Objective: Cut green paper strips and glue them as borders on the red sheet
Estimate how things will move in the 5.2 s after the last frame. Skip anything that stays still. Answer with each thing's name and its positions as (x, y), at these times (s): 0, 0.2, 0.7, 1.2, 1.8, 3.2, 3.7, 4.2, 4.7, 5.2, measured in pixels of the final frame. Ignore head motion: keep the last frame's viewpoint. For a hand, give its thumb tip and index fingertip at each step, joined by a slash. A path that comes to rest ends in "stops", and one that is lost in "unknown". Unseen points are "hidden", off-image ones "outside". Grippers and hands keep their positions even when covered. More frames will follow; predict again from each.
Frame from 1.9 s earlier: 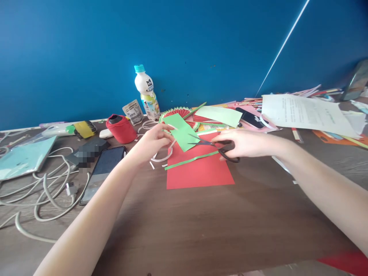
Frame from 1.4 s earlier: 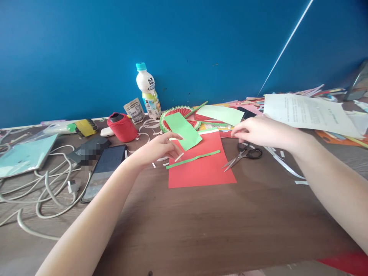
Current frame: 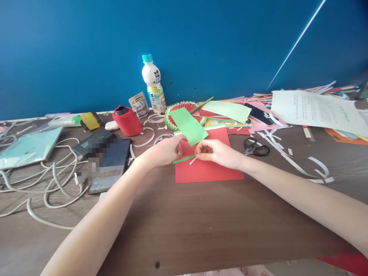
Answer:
thin green paper strip: (191, 158) (198, 159) (203, 155) stops
small white tape piece: (193, 160) (199, 160) (183, 161) (185, 161) stops
small white tape piece: hidden hidden (179, 143) (179, 144) (180, 144) (188, 147) (187, 146) (187, 148) (187, 150) (187, 144)
left hand: (179, 155)/(189, 143) (180, 158)/(191, 146) (178, 154)/(188, 142) (177, 155)/(186, 142) (180, 159)/(184, 146) (181, 160)/(187, 152) (180, 160)/(187, 152) (181, 159)/(187, 154) (180, 161)/(186, 156) (181, 162)/(186, 152)
right hand: (196, 156)/(199, 156) (201, 155)/(204, 155) (186, 155)/(190, 158) (190, 154)/(193, 158) (190, 156)/(192, 160) stops

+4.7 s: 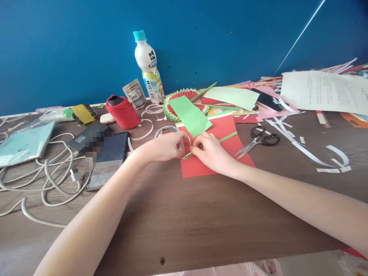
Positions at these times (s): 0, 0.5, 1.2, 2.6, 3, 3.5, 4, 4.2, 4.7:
small white tape piece: (189, 141) (189, 135) (188, 134) (189, 136) (191, 138) (188, 137) (187, 134) (189, 133) (195, 129)
left hand: (182, 153)/(188, 148) (182, 154)/(188, 144) (184, 153)/(187, 145) (182, 155)/(189, 144) (182, 156)/(188, 148) (181, 153)/(187, 145) (181, 147)/(188, 142) (182, 144)/(189, 137) (182, 140)/(193, 127)
right hand: (195, 148)/(196, 153) (194, 149)/(197, 153) (194, 149)/(197, 153) (195, 147)/(196, 150) (195, 150)/(197, 150) (191, 154)/(195, 151) (183, 156)/(193, 151) (195, 132)/(200, 136) (196, 128)/(194, 132)

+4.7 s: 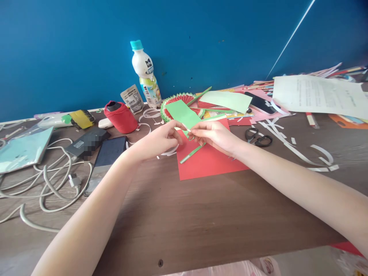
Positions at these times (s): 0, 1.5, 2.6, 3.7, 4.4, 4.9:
roll of white double-sided tape: (162, 138) (162, 138) (162, 138) (162, 138) (168, 139) (172, 140)
small white tape piece: (190, 133) (199, 149) stops
left hand: (178, 144)/(188, 132) (184, 159)/(187, 150) (186, 159)/(196, 153) (185, 159)/(196, 154) (184, 157)/(192, 159) (175, 151)/(172, 147)
right hand: (191, 132)/(189, 136) (205, 146)/(208, 148) (206, 147)/(210, 149) (209, 147)/(210, 148) (208, 145)/(215, 144) (208, 142)/(211, 142)

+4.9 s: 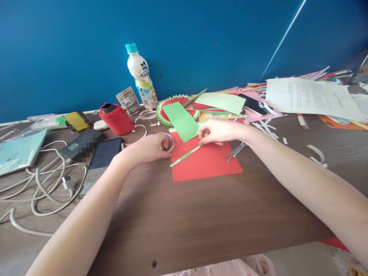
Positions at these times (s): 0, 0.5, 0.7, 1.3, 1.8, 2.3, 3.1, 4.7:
black-handled scissors: (239, 149) (239, 149) (239, 149) (239, 149) (239, 149) (239, 149) (245, 143) (217, 127)
roll of white double-sided tape: (166, 142) (167, 137) (171, 134) (169, 134) (176, 142) (179, 144) (175, 143) (173, 137)
left hand: (170, 152)/(166, 149) (175, 140)/(172, 137) (180, 142)/(177, 129) (178, 138)/(180, 128) (190, 139)/(192, 127) (192, 140)/(188, 121) (189, 139)/(185, 132) (180, 138)/(182, 134)
right hand: (202, 144)/(205, 144) (210, 137)/(210, 139) (231, 136)/(228, 137) (248, 135)/(242, 135) (205, 129)/(200, 128) (191, 135)/(194, 133) (257, 137)/(244, 136) (228, 131)/(215, 129)

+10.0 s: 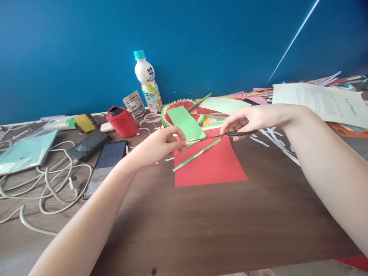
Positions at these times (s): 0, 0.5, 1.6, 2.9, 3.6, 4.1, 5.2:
black-handled scissors: hidden (221, 137) (221, 137) (208, 134) (204, 135) stops
left hand: (185, 145)/(183, 147) (187, 145)/(183, 148) (183, 146)/(182, 149) (181, 128)/(177, 131) (185, 129)/(180, 132) stops

